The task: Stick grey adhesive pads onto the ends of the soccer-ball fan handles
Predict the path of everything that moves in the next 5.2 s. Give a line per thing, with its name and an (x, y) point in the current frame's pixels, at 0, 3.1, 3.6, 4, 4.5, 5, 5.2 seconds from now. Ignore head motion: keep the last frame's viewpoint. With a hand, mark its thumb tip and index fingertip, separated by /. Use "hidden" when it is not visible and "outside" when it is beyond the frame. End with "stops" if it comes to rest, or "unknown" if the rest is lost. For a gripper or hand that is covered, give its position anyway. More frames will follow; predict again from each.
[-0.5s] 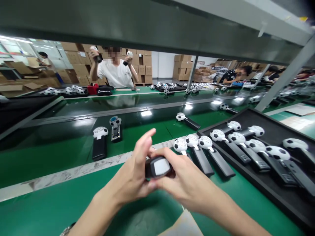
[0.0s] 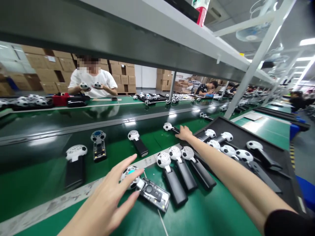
soccer-ball fan: (173, 129) (201, 128) stops
soccer-ball fan: (75, 166) (91, 228) outside outside outside outside outside
left hand: (134, 191)/(142, 171) (108, 169)/(104, 161) outside outside outside outside outside
right hand: (171, 133)/(173, 129) outside outside outside outside outside outside

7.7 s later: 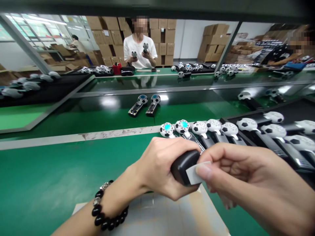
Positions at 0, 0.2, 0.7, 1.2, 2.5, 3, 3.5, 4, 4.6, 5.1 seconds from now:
soccer-ball fan: (184, 167) (182, 165) (181, 167) (181, 164) (168, 145) (167, 142) (161, 137) (165, 146) stops
grey adhesive pad: (196, 174) (192, 171) (191, 172) (190, 167) (173, 147) (171, 144) (189, 158) (169, 149) stops
left hand: (199, 181)/(203, 160) (198, 179)/(199, 158) (198, 181)/(200, 160) (197, 179)/(206, 145) (183, 154)/(175, 105) (179, 149)/(173, 104) (175, 145)/(169, 105) (180, 155)/(182, 113) stops
right hand: (189, 176)/(200, 188) (186, 165)/(196, 185) (185, 180)/(195, 184) (203, 159)/(198, 157) (182, 146)/(173, 144) (181, 138)/(172, 139) (180, 149)/(182, 158) (164, 140)/(174, 149) (165, 137)/(173, 149) (166, 137)/(171, 148)

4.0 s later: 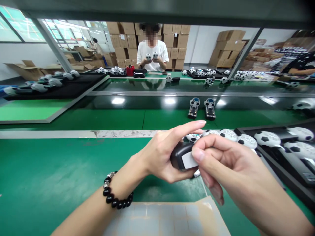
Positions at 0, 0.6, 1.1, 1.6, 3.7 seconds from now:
soccer-ball fan: (183, 156) (181, 156) (180, 155) hidden (214, 101)
grey adhesive pad: (190, 160) (188, 159) (187, 158) (179, 167) hidden
left hand: (198, 168)/(207, 123) (197, 168)/(206, 124) (197, 166)/(206, 124) (195, 179)/(189, 116) unknown
right hand: (185, 150)/(194, 161) (185, 146)/(192, 160) (186, 146)/(189, 159) (179, 154)/(166, 148) (138, 159)/(144, 151)

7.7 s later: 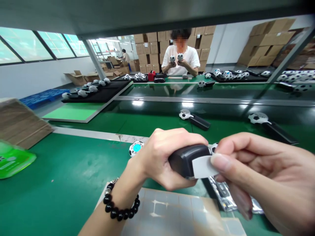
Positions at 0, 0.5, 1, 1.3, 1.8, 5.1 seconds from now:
soccer-ball fan: (188, 161) (189, 161) (189, 162) (189, 162) (188, 161) (270, 124)
left hand: (196, 175)/(207, 155) (197, 175)/(209, 153) (197, 176)/(210, 157) (198, 176)/(210, 154) (196, 173)/(209, 155) (202, 165)/(194, 141)
right hand: (198, 152)/(212, 164) (197, 157)/(211, 163) (192, 162)/(211, 164) (195, 160)/(210, 165) (196, 158)/(207, 168) unknown

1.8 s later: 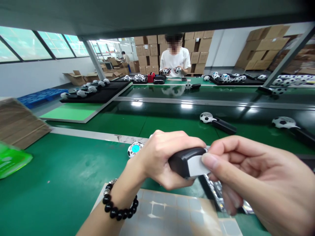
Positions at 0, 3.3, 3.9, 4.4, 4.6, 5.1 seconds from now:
soccer-ball fan: (186, 162) (271, 130) stops
grey adhesive pad: hidden (233, 195) (205, 158) (207, 162) (207, 162) (207, 166)
left hand: (193, 173)/(206, 155) (199, 165)/(191, 141) (198, 161)/(195, 144) (197, 165)/(197, 147) (197, 165)/(198, 147) (199, 171)/(200, 148)

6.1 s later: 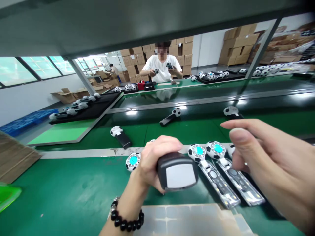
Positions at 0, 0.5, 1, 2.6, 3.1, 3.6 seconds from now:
soccer-ball fan: (175, 170) (182, 173) (211, 121) (241, 120) stops
soccer-ball fan: (120, 136) (120, 136) (120, 136) (150, 129) (160, 131) (181, 143)
left hand: (191, 182)/(186, 150) (187, 182)/(179, 137) (140, 131)/(140, 127) (159, 129)/(160, 113) (139, 118)/(149, 119) (183, 148)/(183, 131)
right hand: (219, 143)/(208, 139) (165, 185)/(156, 165) (202, 129)/(205, 128) (223, 226)/(221, 224) unknown

